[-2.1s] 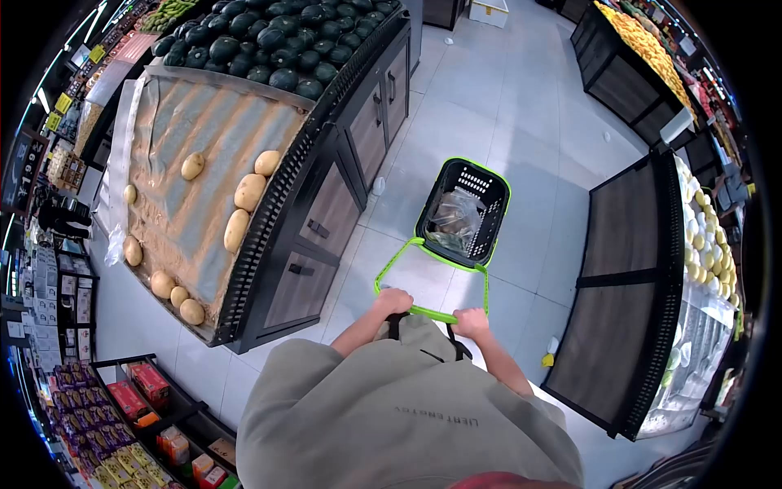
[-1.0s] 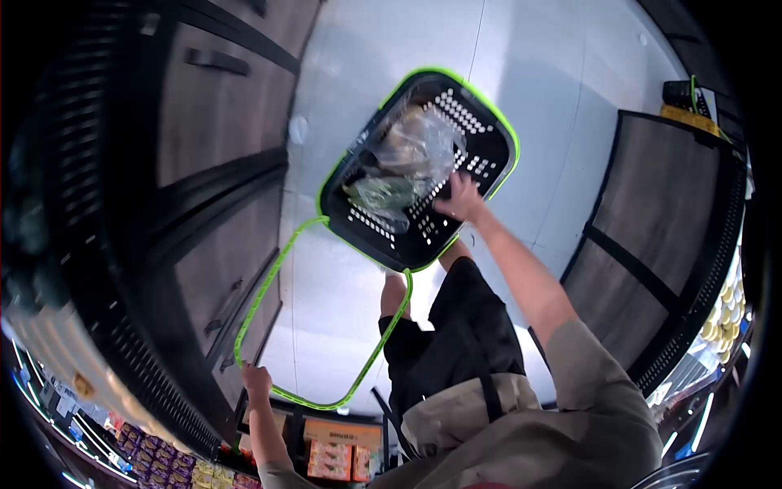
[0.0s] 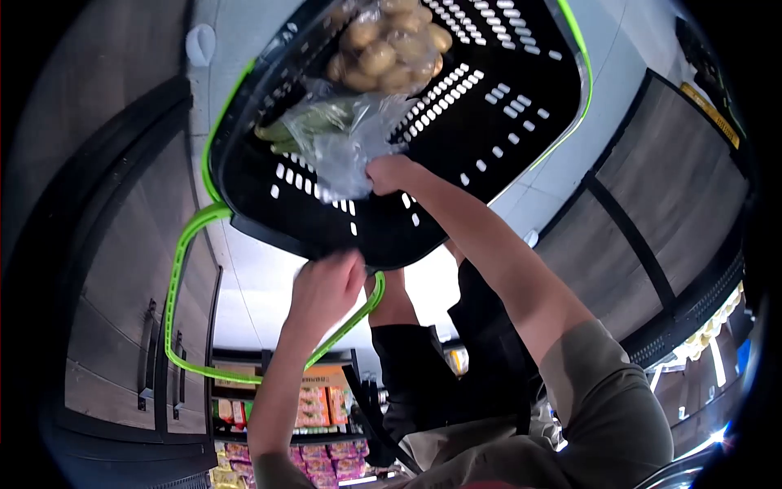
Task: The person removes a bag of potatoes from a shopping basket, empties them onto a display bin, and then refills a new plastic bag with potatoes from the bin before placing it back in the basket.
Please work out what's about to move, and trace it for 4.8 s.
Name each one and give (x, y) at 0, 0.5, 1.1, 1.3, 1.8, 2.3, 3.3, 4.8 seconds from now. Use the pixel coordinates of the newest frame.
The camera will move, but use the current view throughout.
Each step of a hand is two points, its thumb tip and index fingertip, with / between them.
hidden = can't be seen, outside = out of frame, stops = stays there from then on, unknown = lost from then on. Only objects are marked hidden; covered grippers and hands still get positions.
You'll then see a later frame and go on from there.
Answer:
clear plastic bag of potatoes: (389, 51) (389, 51) (386, 50) (393, 44) (390, 48) (385, 47) (388, 57) (389, 75)
empty clear plastic bag: (352, 149) (363, 129) (358, 149) stops
left hand: (358, 267)/(351, 271) (369, 143)/(368, 122) (374, 140)/(370, 127) (377, 140)/(372, 130) (379, 136)/(375, 130) (348, 151)/(343, 129) (348, 158)/(344, 139) (355, 98)/(348, 91)
right hand: (380, 187)/(373, 181) (436, 112)/(441, 112) (426, 35)/(428, 46) (421, 17)/(444, 10) (411, 8)/(415, 19) (396, 27)/(388, 39) (425, 83)/(423, 84) (375, 160)/(373, 156)

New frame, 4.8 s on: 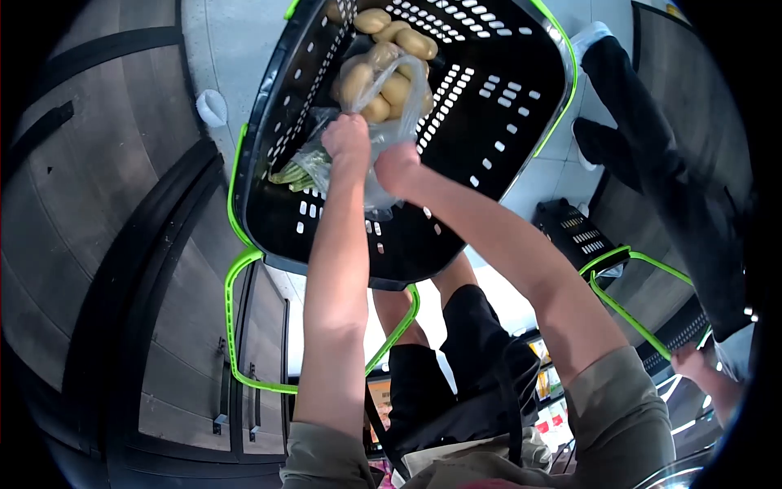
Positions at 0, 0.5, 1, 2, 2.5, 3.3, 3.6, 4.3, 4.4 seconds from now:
clear plastic bag of potatoes: (382, 95) (376, 95) (383, 103) outside outside outside outside outside outside
left hand: (357, 128)/(349, 122) (351, 137)/(345, 132) (344, 150)/(347, 151) outside outside outside outside outside outside
right hand: (393, 179)/(391, 175) (406, 88)/(424, 96) (435, 108)/(442, 117) outside outside outside outside outside outside

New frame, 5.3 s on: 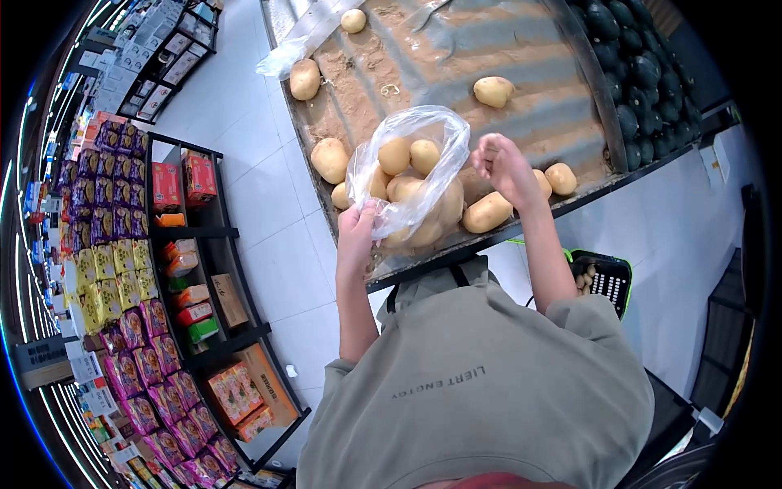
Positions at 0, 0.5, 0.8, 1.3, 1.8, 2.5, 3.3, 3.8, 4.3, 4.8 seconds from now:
clear plastic bag of potatoes: (409, 180) (418, 225) stops
left hand: (372, 202)/(384, 212) (381, 235)/(395, 249) (383, 250)/(392, 266) (400, 302)/(405, 293) (442, 341)/(445, 334) (525, 403)/(524, 401) (596, 336)/(596, 331) (583, 294)/(579, 283) (578, 289)/(573, 274) (577, 293)/(570, 280)
right hand: (494, 139)/(485, 153) (435, 261)/(434, 257) (438, 254)/(441, 251) (451, 311)/(454, 312) (484, 394)/(479, 397) (520, 434)/(515, 434) (592, 378)/(588, 380) (587, 279)/(595, 272) (582, 274)/(588, 266) (577, 275)/(584, 265)

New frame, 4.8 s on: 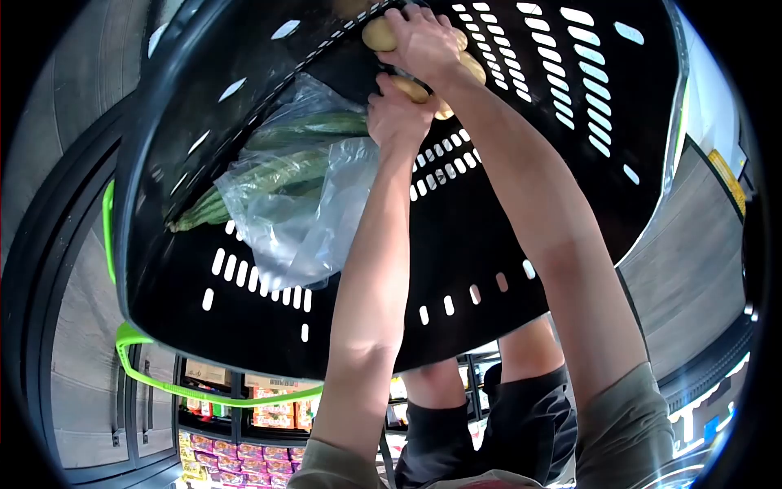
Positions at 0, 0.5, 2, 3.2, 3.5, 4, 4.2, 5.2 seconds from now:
small oval potato: (458, 39) (458, 39) (416, 107) outside outside outside outside outside
plump yellow potato: (382, 34) (456, 80) (583, 311) outside outside outside outside outside
oblong yellow potato: (409, 88) (440, 148) (616, 401) outside outside outside outside outside
left hand: (437, 103)/(386, 83) (446, 166)/(395, 96) (425, 126)/(411, 85) outside outside outside outside outside
right hand: (387, 57)/(389, 7) (501, 81)/(408, 69) (616, 343)/(534, 291) outside outside outside outside outside

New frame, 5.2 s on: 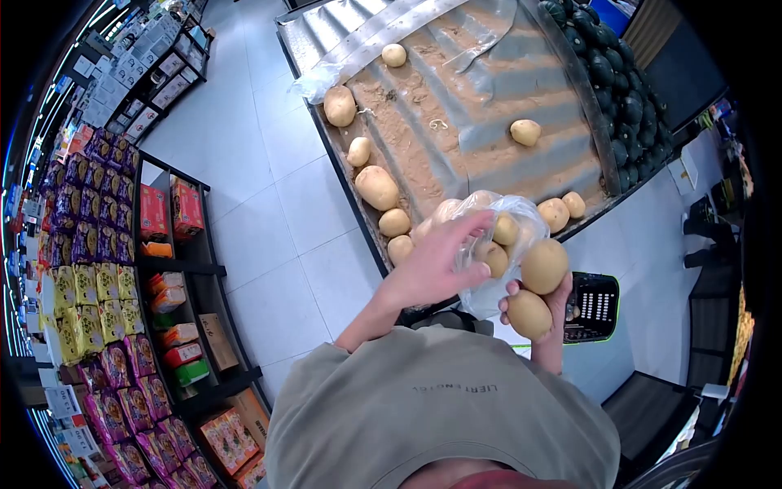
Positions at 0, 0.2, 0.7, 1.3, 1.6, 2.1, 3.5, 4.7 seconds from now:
plump yellow potato: (544, 265) (461, 250) (361, 140) (369, 154) stops
oblong yellow potato: (529, 314) (470, 305) (502, 317) (516, 307) (438, 268) (420, 197) (373, 135) (373, 135)
left hand: (485, 265)/(488, 209) (466, 269)/(462, 224) (374, 139)/(355, 133) (400, 162)/(394, 142) (443, 302)/(452, 249) (426, 181)/(418, 165) (546, 444)/(557, 447) (612, 381)/(609, 379)
right hand: (571, 269)/(519, 257) (493, 242)/(439, 253) (528, 296)/(491, 288) (531, 301)/(518, 267) (445, 249)/(441, 216) (456, 263)/(449, 222) (543, 448)/(538, 448) (616, 404)/(613, 405)

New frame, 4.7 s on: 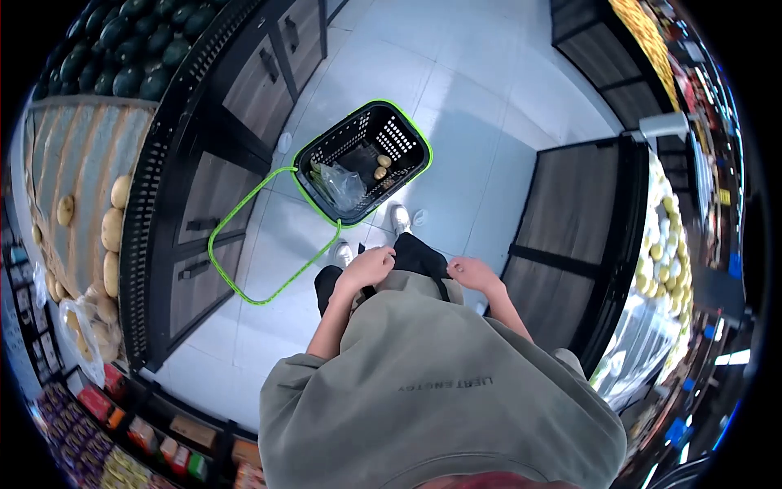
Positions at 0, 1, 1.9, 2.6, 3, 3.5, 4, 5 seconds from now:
small round potato: (380, 172) (381, 173) (374, 189) (359, 392) (313, 404) (212, 425) (103, 390) (56, 287)
oval yellow potato: (384, 160) hidden (421, 164) (336, 238) (263, 308) (116, 369) (100, 329) (60, 357)
left hand: (390, 259)/(392, 254) (383, 176)/(374, 173) (385, 190)/(372, 194) (362, 386)/(368, 392) (308, 403)/(317, 401) (210, 422)/(215, 425) (105, 389)/(103, 388) (60, 282)/(56, 281)
right hand: (451, 267)/(453, 267) (383, 163)/(376, 157) (420, 174)/(417, 151) (406, 263)/(410, 240) (272, 327)/(249, 296) (126, 379)/(96, 360) (107, 343)/(83, 315) (65, 367)/(45, 346)

